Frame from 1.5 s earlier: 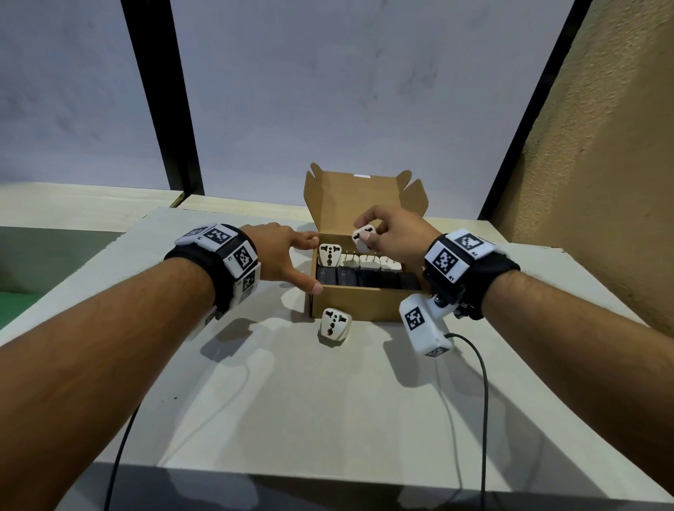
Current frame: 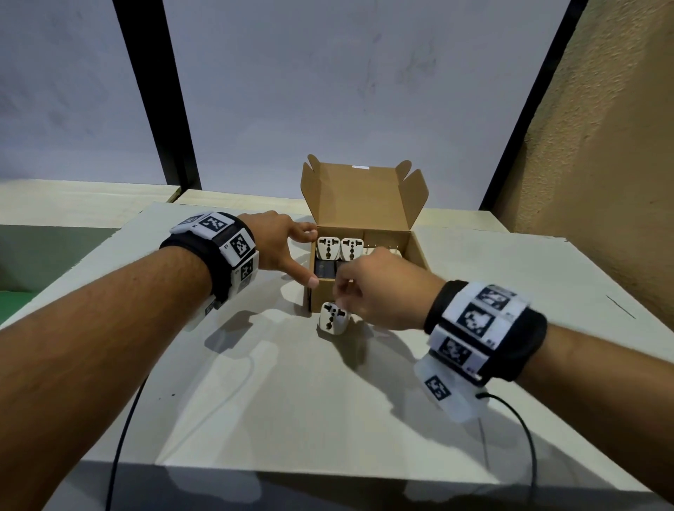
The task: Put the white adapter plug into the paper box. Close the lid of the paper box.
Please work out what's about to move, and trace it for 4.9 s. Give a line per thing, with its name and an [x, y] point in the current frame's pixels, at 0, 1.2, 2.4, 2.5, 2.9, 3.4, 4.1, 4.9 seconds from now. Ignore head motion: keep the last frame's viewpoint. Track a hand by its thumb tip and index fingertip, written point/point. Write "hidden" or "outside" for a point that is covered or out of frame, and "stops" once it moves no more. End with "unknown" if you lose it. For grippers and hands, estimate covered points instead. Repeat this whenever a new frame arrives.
white adapter plug: [334, 318] [374, 251] stops
brown cardboard box with hinged lid: [363, 234] [363, 234] [363, 234] [365, 235] [373, 223] [379, 226] [377, 225] [376, 263]
left hand: [324, 287]/[316, 239] [322, 285]/[317, 238] [310, 166]/[292, 196] [323, 161]/[308, 195] [312, 134]/[311, 151] [298, 151]/[318, 164] [325, 201]/[321, 168] [313, 261]/[333, 233]
right hand: [334, 300]/[333, 299] [373, 250]/[374, 237] [413, 188]/[435, 176] [404, 182]/[429, 174] [428, 160]/[448, 147] [447, 170]/[438, 176] [435, 187]/[433, 182] [444, 257]/[430, 234]

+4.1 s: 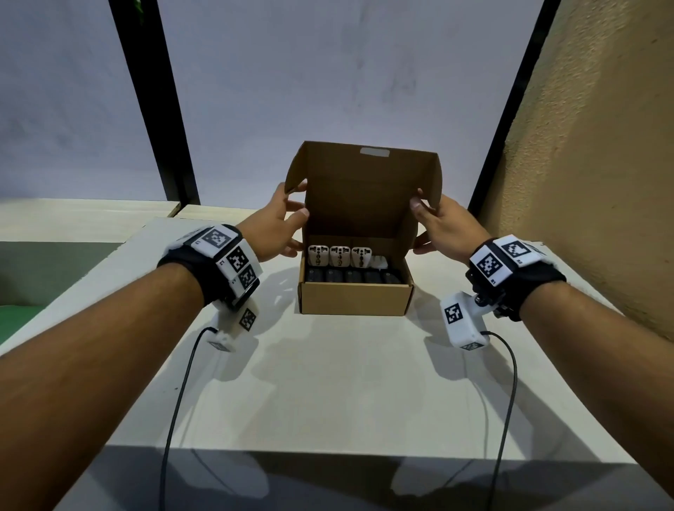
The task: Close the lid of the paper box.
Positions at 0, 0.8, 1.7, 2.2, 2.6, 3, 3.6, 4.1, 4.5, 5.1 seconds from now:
brown cardboard box with hinged lid: [358, 232] [356, 265] [355, 277] [356, 280] [358, 278] [357, 277] [357, 282] [357, 282] [355, 280] [354, 276]
left hand: [312, 211]/[308, 182] [302, 265]/[320, 240] [324, 267]/[330, 259] [320, 286]/[330, 275] [314, 286]/[309, 260] [313, 285]/[304, 300] [316, 302]/[306, 254] [307, 316]/[311, 264] [311, 314]/[310, 268] [311, 303]/[311, 264]
right hand: [410, 197]/[410, 193] [420, 259]/[408, 239] [387, 266]/[382, 266] [384, 278]/[381, 276] [401, 282]/[401, 270] [399, 280]/[404, 268] [400, 301]/[405, 272] [409, 322]/[395, 263] [401, 319]/[392, 265] [400, 314]/[392, 272]

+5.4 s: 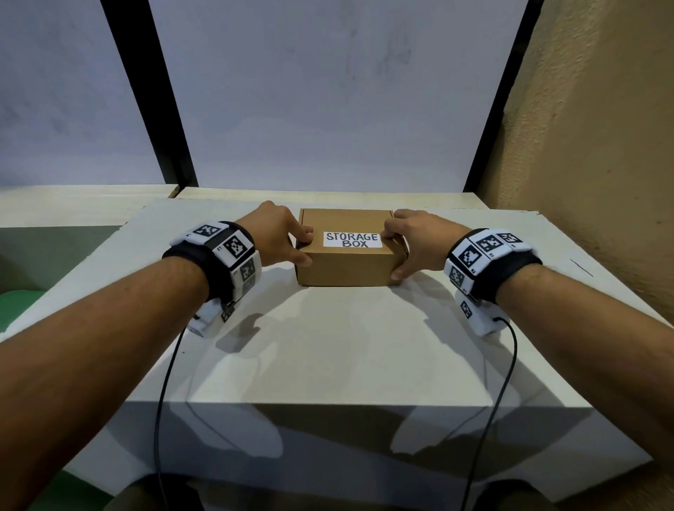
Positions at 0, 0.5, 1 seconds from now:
left hand: [311, 259]/[308, 236] [315, 137]/[312, 127] outside
right hand: [393, 280]/[386, 240] [378, 139]/[382, 126] outside

